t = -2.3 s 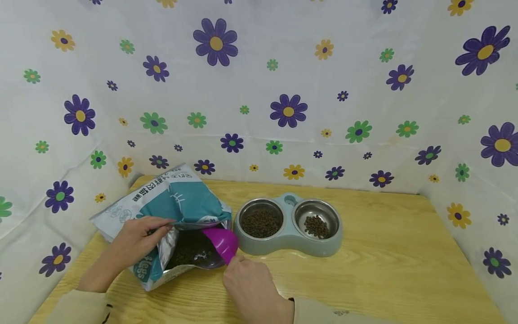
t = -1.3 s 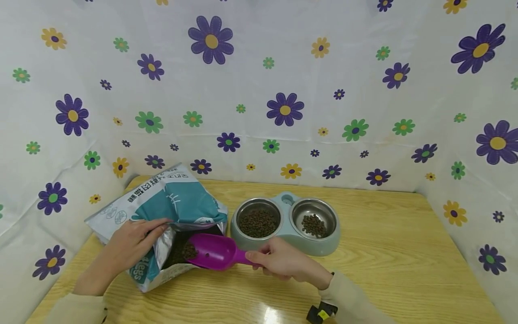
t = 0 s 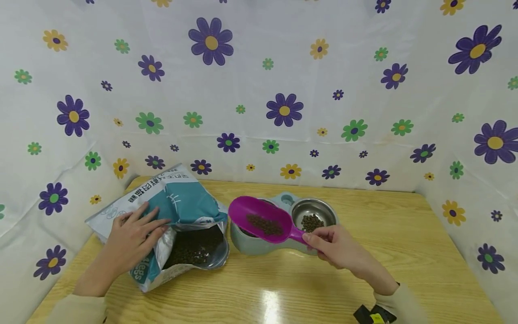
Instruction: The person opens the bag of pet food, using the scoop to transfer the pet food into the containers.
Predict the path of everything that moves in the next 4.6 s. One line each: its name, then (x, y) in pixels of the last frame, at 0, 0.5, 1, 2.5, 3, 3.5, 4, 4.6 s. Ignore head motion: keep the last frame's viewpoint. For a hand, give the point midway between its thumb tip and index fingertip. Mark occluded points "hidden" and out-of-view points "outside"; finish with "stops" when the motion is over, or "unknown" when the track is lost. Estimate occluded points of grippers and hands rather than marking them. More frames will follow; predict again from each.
magenta plastic scoop: (268, 222) (324, 218) (337, 217) (329, 209) (282, 237) (241, 251) (227, 250) (215, 250)
right hand: (296, 240) (342, 232) (351, 230) (342, 229) (309, 250) (268, 258) (243, 245) (234, 243)

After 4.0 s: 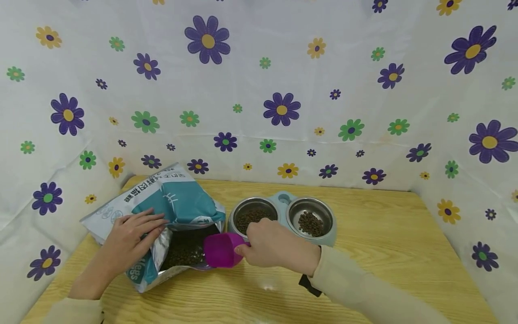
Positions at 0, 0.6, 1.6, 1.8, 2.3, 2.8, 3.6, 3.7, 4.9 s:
magenta plastic scoop: (224, 250) (211, 250) (214, 253) (215, 252) (219, 243) (237, 225) (310, 208) (314, 208) (330, 215)
right hand: (240, 245) (231, 242) (246, 257) (247, 257) (254, 251) (270, 241) (330, 228) (334, 228) (345, 227)

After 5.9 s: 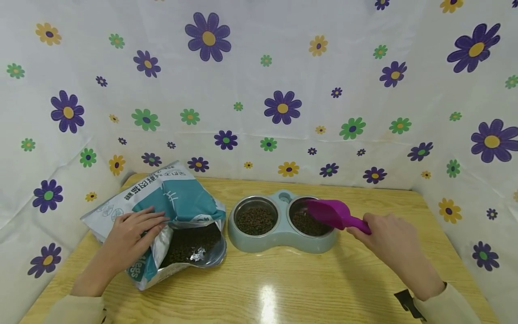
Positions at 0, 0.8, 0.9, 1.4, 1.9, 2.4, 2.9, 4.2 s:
magenta plastic scoop: (334, 214) (298, 225) (287, 229) (237, 250) (227, 245) (210, 249) (213, 249) (224, 248)
right hand: (345, 229) (319, 238) (310, 243) (262, 257) (235, 262) (228, 255) (237, 257) (257, 258)

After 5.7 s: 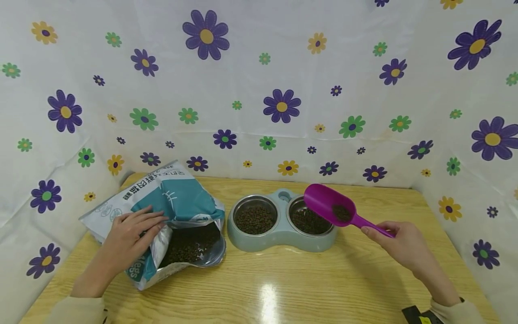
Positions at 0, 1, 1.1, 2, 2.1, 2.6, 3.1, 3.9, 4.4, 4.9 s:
magenta plastic scoop: (337, 209) (337, 213) (337, 213) (326, 213) (315, 215) (248, 247) (225, 249) (208, 247) (213, 249) (215, 244)
right hand: (351, 227) (346, 231) (346, 231) (337, 232) (331, 233) (275, 256) (248, 256) (229, 253) (240, 253) (250, 252)

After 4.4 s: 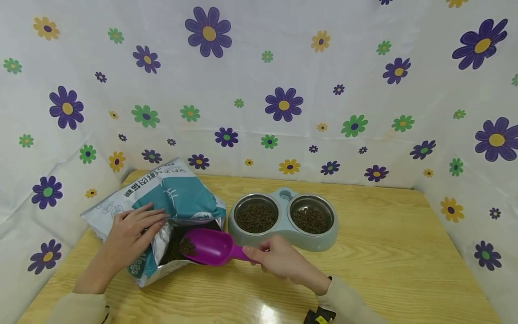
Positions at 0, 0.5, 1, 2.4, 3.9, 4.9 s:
magenta plastic scoop: (214, 248) (216, 243) (224, 229) (330, 209) (336, 213) (287, 230)
right hand: (241, 252) (251, 251) (260, 245) (344, 227) (347, 234) (311, 244)

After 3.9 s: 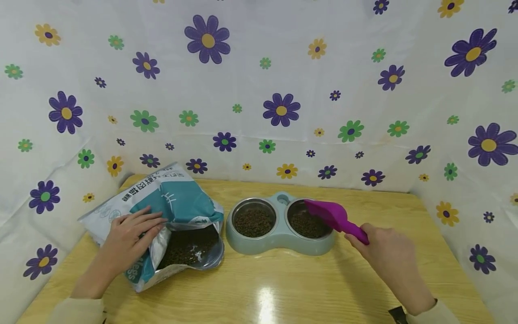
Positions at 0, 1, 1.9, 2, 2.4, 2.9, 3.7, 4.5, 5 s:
magenta plastic scoop: (333, 216) (285, 234) (226, 255) (222, 254) (209, 251) (208, 253) (211, 253) (225, 241) (270, 223)
right hand: (344, 237) (308, 248) (247, 262) (242, 262) (231, 253) (234, 252) (242, 257) (258, 249) (296, 235)

